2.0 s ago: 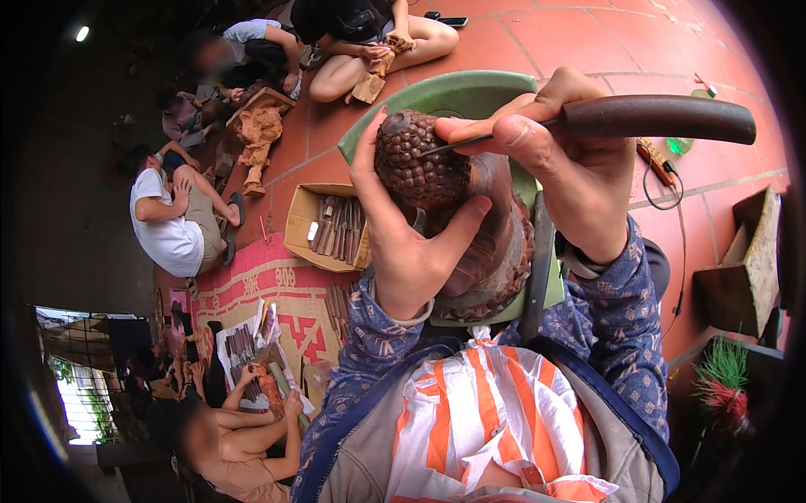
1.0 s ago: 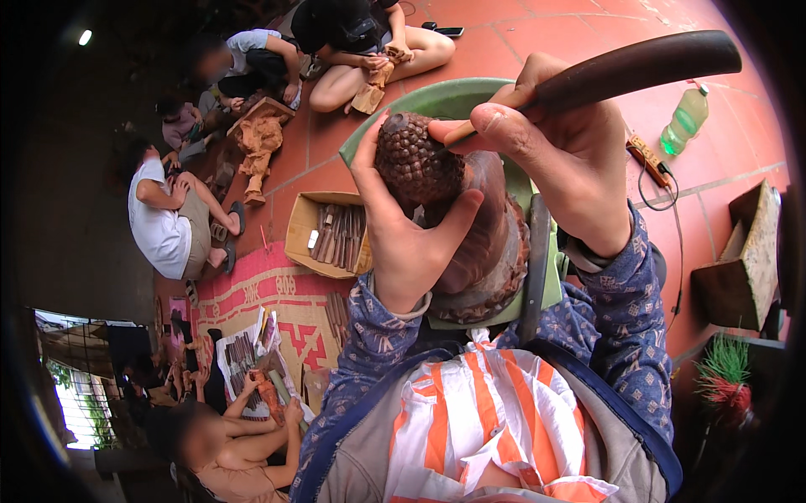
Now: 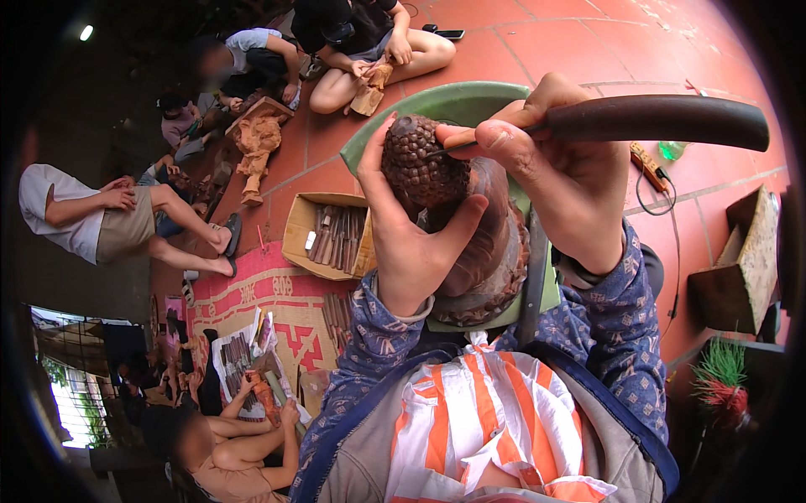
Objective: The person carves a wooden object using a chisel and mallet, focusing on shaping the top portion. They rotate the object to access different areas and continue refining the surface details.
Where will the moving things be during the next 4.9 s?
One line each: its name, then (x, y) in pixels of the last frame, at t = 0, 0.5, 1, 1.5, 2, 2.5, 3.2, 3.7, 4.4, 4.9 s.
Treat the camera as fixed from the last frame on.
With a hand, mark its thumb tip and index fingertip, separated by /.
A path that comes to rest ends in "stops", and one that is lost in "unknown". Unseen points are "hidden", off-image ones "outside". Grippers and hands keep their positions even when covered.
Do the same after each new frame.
chisel with dark wooden handle: (602, 118) (591, 82) (605, 107) (599, 117) (605, 116) (607, 116) (604, 145) (547, 262) (520, 285) (587, 289)
left hand: (480, 201)/(391, 122) (482, 200)/(390, 119) (480, 199)/(391, 121) (479, 199)/(390, 125) (482, 202)/(390, 123) (484, 202)/(392, 124) (478, 202)/(393, 123) (481, 202)/(393, 123) (489, 208)/(390, 126) (471, 235)/(376, 171)
right hand: (489, 128)/(505, 133) (504, 104)/(502, 95) (479, 132)/(496, 107) (490, 128)/(509, 126) (492, 128)/(509, 127) (482, 135)/(501, 130) (531, 151)/(545, 146) (471, 221)/(500, 211) (450, 223)/(485, 221) (506, 249)/(549, 232)

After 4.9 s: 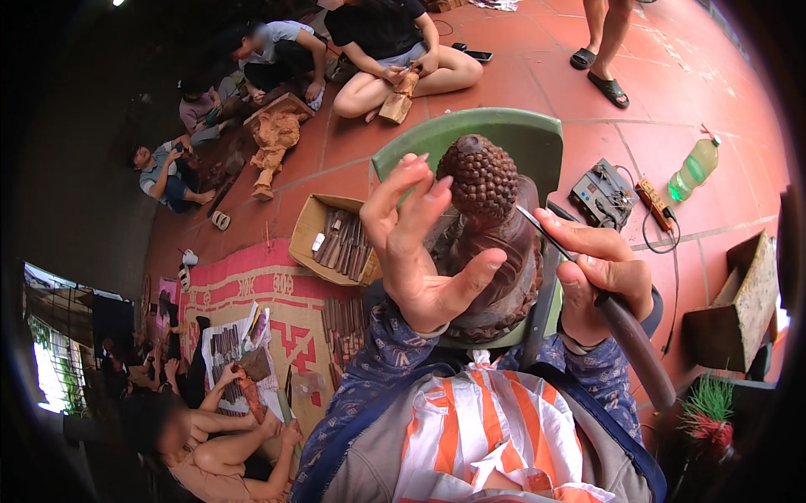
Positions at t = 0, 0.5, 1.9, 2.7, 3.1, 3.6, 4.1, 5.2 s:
chisel with dark wooden handle: (613, 312) (595, 309) (549, 338) (613, 311) (617, 290) (624, 89) (578, 91) (619, 83)
left hand: (512, 253)/(439, 180) (517, 281)/(501, 259) (511, 235)/(488, 130) (517, 261)/(462, 128) (502, 272)/(477, 254) (532, 244)/(448, 136) (527, 237)/(458, 135) (529, 229)/(460, 134)
right hand: (546, 270)/(585, 259) (592, 355)/(579, 295) (490, 333)/(528, 297) (591, 327)/(562, 241) (531, 301)/(535, 270) (526, 153)/(549, 154) (508, 144)/(533, 148) (521, 155)/(555, 148)

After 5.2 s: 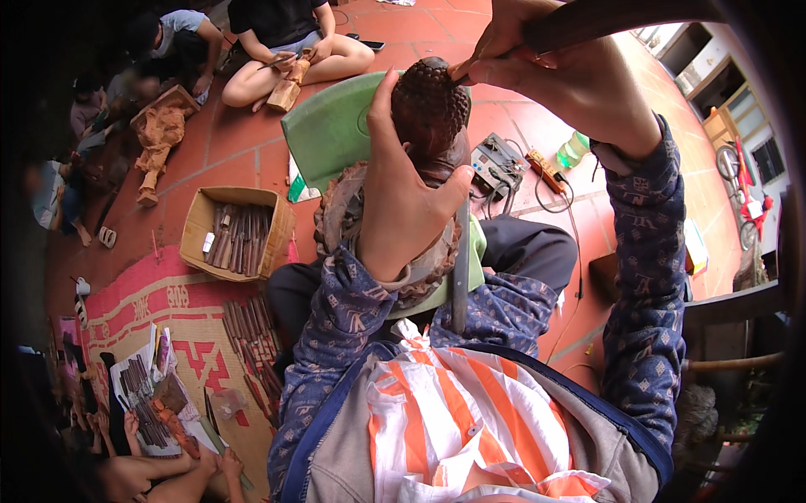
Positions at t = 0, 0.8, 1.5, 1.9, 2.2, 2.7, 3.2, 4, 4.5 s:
chisel with dark wooden handle: (573, 23) (599, 84) (631, 127) (568, 217) (551, 198) (537, 14) (516, 10) (537, 24) (537, 13)
left hand: (462, 166)/(396, 75) (466, 174)/(388, 79) (467, 178)/(386, 83) (460, 224)/(444, 192) (440, 199)/(426, 186) (475, 177)/(370, 68) (459, 174)/(378, 79) (459, 171)/(387, 76) (457, 170)/(389, 81)
right hand: (482, 73)/(510, 71) (494, 95)/(525, 88) (538, 150)/(571, 142) (482, 225)/(509, 214) (488, 194)/(492, 185) (506, 43)/(498, 27) (491, 48)/(479, 16) (473, 71)/(481, 58) (506, 54)/(507, 48)

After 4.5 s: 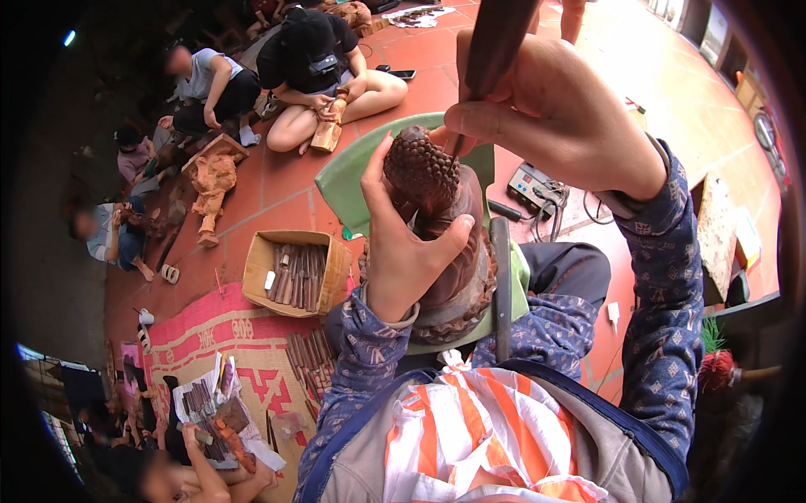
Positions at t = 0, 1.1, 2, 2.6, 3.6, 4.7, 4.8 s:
chisel with dark wooden handle: (491, 50) (565, 217) (573, 223) (519, 275) (529, 259) (529, 252) (525, 258)
right hand: (469, 109)/(471, 99) (489, 205)/(510, 193) (525, 214)/(550, 190) (460, 229)/(481, 224) (466, 219)/(496, 214) (456, 221)/(484, 217) (453, 224)/(480, 221)

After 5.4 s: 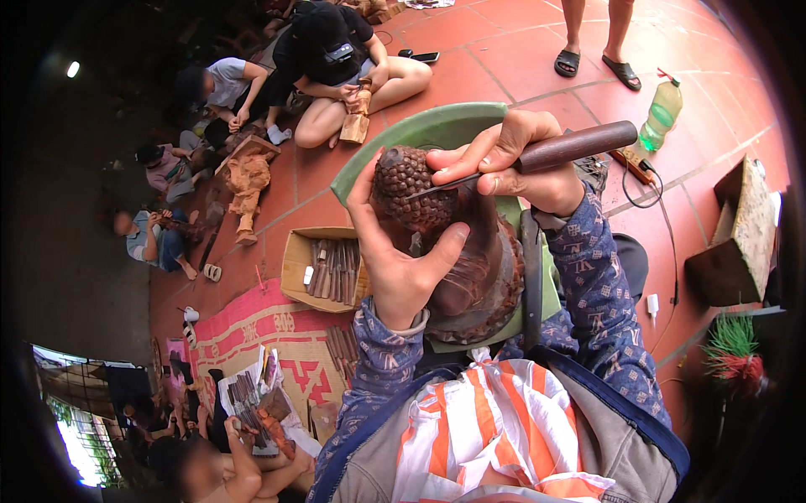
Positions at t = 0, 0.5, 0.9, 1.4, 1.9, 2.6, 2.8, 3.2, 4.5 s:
chisel with dark wooden handle: (539, 157) (552, 258) (558, 161) (560, 155) (557, 217) (564, 180) (582, 220) (575, 154) (538, 112)
left hand: (467, 228)/(378, 156) (463, 228)/(376, 156) (464, 229)/(376, 157) (464, 230)/(378, 158) (465, 227)/(378, 156) (460, 240)/(346, 179) (460, 265)/(433, 247) (436, 243)/(382, 217) (474, 221)/(382, 152)
right hand: (481, 186)/(501, 169) (474, 229)/(492, 219) (484, 196)/(511, 177) (499, 184)/(516, 163) (476, 216)/(507, 203) (501, 207)/(515, 187) (489, 257)/(509, 239) (500, 174)/(516, 167) (483, 125)/(498, 132)

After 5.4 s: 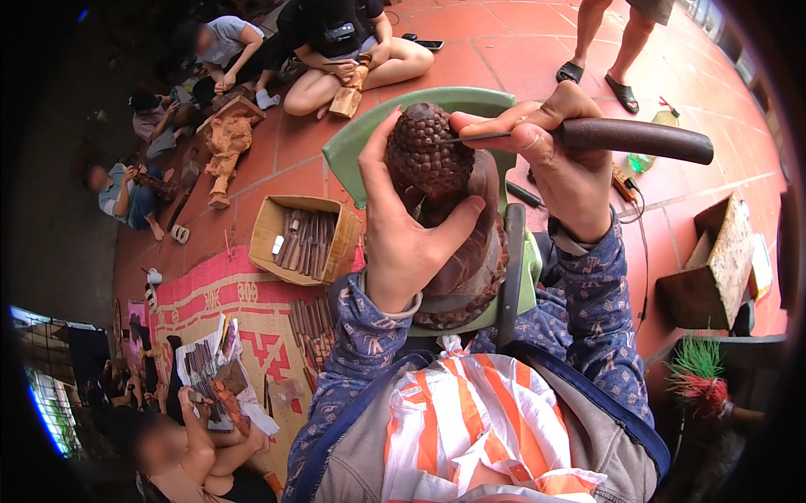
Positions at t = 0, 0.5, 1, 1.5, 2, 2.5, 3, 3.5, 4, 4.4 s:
chisel with dark wooden handle: (582, 133) (585, 123) (587, 134) (585, 118) (594, 140) (600, 150) (608, 163) (613, 183) (608, 130) (619, 124)
right hand: (520, 133)/(536, 137) (531, 126)/(538, 129) (525, 136)/(544, 131) (510, 123)/(537, 128) (522, 140)/(556, 143) (509, 141)/(551, 146) (504, 145)/(544, 152) (491, 153)/(520, 160) (520, 132)/(535, 141) (506, 125)/(514, 118)

